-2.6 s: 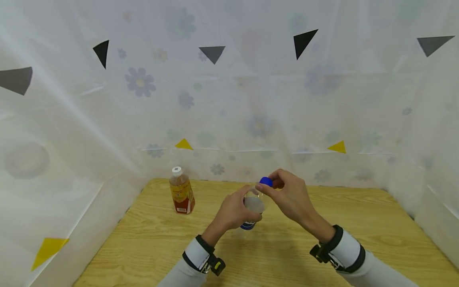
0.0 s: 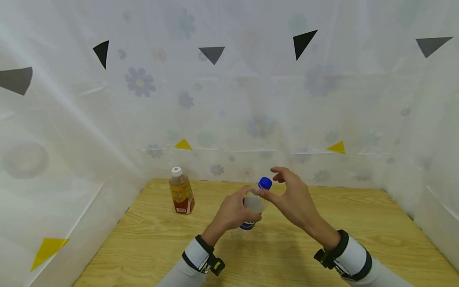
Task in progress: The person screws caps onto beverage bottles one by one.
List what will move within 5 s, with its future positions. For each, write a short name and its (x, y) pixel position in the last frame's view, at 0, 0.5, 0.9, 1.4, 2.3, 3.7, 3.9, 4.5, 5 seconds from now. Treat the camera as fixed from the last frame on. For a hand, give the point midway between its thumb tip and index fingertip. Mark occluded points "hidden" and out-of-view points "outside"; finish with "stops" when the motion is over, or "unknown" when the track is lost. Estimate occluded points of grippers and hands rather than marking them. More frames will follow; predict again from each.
right hand: (266, 181) (268, 182) (267, 182) (265, 186) (267, 188) (266, 188) (266, 190) (268, 190) (265, 186)

